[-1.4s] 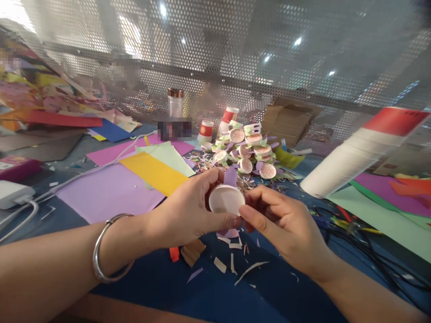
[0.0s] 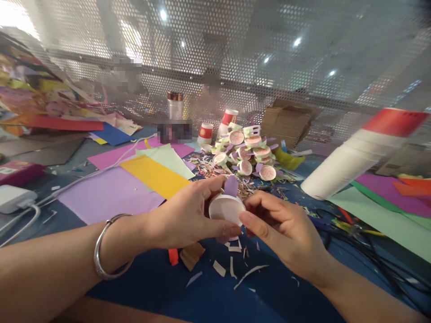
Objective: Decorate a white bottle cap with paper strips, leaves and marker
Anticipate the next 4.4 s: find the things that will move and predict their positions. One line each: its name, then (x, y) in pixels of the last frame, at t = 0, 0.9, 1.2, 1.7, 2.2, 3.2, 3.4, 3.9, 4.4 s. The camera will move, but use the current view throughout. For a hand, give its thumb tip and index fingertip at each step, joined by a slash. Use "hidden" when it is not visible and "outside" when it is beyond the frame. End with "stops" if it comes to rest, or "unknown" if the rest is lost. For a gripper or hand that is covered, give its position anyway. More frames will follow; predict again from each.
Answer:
white cap with purple paper strips: (227, 209) (227, 210) (227, 210) (228, 210) (230, 207) (228, 213) (229, 220) (232, 223) (232, 219)
left hand: (250, 233)/(234, 210) (255, 236)/(235, 211) (253, 233)/(233, 208) (247, 234)/(232, 209) (250, 218)/(233, 207) (238, 222)/(228, 222) (249, 228)/(233, 230) (246, 213)/(239, 219) (256, 246)/(246, 206)
right hand: (241, 214)/(244, 224) (241, 212)/(244, 220) (241, 212)/(244, 220) (241, 215)/(245, 222) (248, 206)/(246, 212) (247, 208)/(247, 210) (244, 212)/(243, 214) (246, 208)/(246, 212) (246, 206)/(244, 207)

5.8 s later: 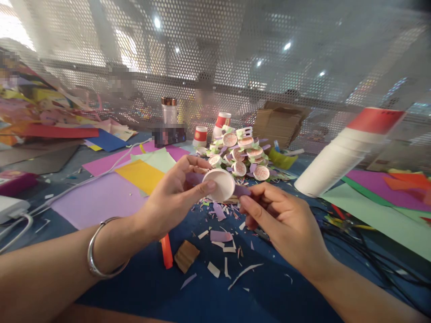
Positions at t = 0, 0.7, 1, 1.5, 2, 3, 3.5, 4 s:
white cap with purple paper strips: (219, 185) (225, 198) (226, 202) (225, 205) (227, 207) (228, 194) (230, 192) (225, 188)
left hand: (223, 182)/(211, 171) (232, 205)/(225, 185) (231, 194)/(234, 189) (226, 193)/(234, 191) (227, 194)/(238, 188) (231, 202)/(228, 186) (233, 205)/(225, 195) (229, 198)/(218, 198)
right hand: (240, 197)/(242, 205) (242, 199)/(243, 199) (243, 200)/(241, 199) (244, 202)/(240, 200) (245, 202)/(241, 201) (237, 198)/(236, 199) (237, 200)/(237, 201) (237, 195)/(234, 201)

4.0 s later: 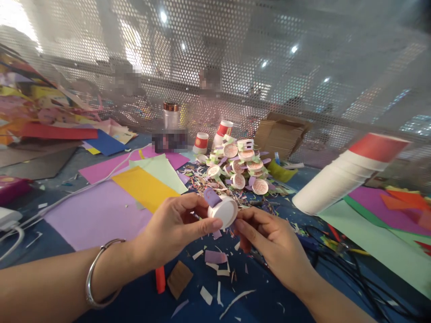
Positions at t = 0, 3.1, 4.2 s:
white cap with purple paper strips: (223, 212) (223, 227) (210, 211)
left hand: (226, 226)/(215, 222) (227, 230)/(223, 227) (215, 209)/(206, 210)
right hand: (234, 220)/(231, 224) (248, 220)/(240, 218) (277, 217)/(280, 223)

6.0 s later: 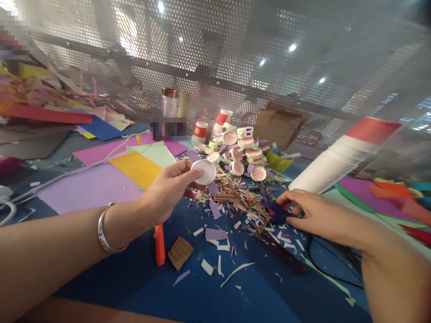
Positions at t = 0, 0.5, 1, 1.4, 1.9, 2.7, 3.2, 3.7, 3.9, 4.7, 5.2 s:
white cap with purple paper strips: (203, 172) (205, 174) (210, 176) (213, 179) (215, 187) (211, 184) (203, 178) (194, 165) (199, 178) (192, 205) hidden
dark blue glue gun: (281, 214) (286, 205) (294, 196) (305, 185) (300, 191) (295, 186) (293, 185) (299, 187) (296, 193) (291, 201) (283, 213)
left hand: (205, 170)/(202, 174) (209, 179)/(204, 174) (219, 190)/(211, 171) (223, 196)/(216, 174) (223, 205)/(213, 181) (207, 180)/(205, 179) (199, 171)/(209, 174) (193, 152)/(201, 163) (207, 168)/(206, 177) (199, 193)/(192, 187) (213, 214)/(211, 208)

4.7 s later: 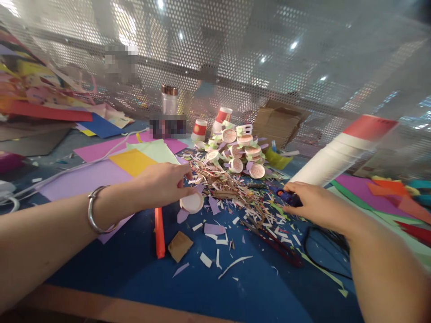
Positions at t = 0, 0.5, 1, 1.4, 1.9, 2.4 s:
dark blue glue gun: (289, 197) (281, 208) (275, 211) stops
left hand: (199, 189)/(191, 183) (212, 209)/(210, 204) (212, 207)/(211, 205) (224, 231)/(213, 223) (221, 231)/(212, 222) (223, 225)/(219, 221)
right hand: (284, 204)/(283, 199) (289, 211)/(282, 201) (268, 196)/(268, 196) (248, 207)/(248, 215) (243, 210)/(244, 217) (238, 214)/(240, 222)

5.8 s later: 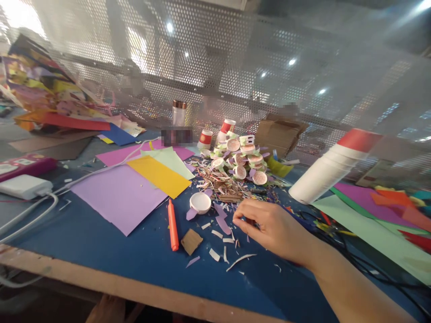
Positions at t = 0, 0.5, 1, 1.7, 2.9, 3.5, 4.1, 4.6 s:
yellow paper sheet: (160, 176) (160, 176) (160, 176) (177, 178) (164, 163) (130, 188) stops
light green paper sheet: (172, 162) (172, 162) (172, 162) (172, 162) (172, 162) (181, 170) (170, 153) (213, 175)
right hand: (237, 219)/(238, 227) (236, 220)/(237, 227) (235, 221)/(236, 228) (235, 218)/(237, 225) (238, 218)/(239, 226) (238, 217)/(240, 225) (238, 216)/(239, 224) (245, 200)/(242, 199)

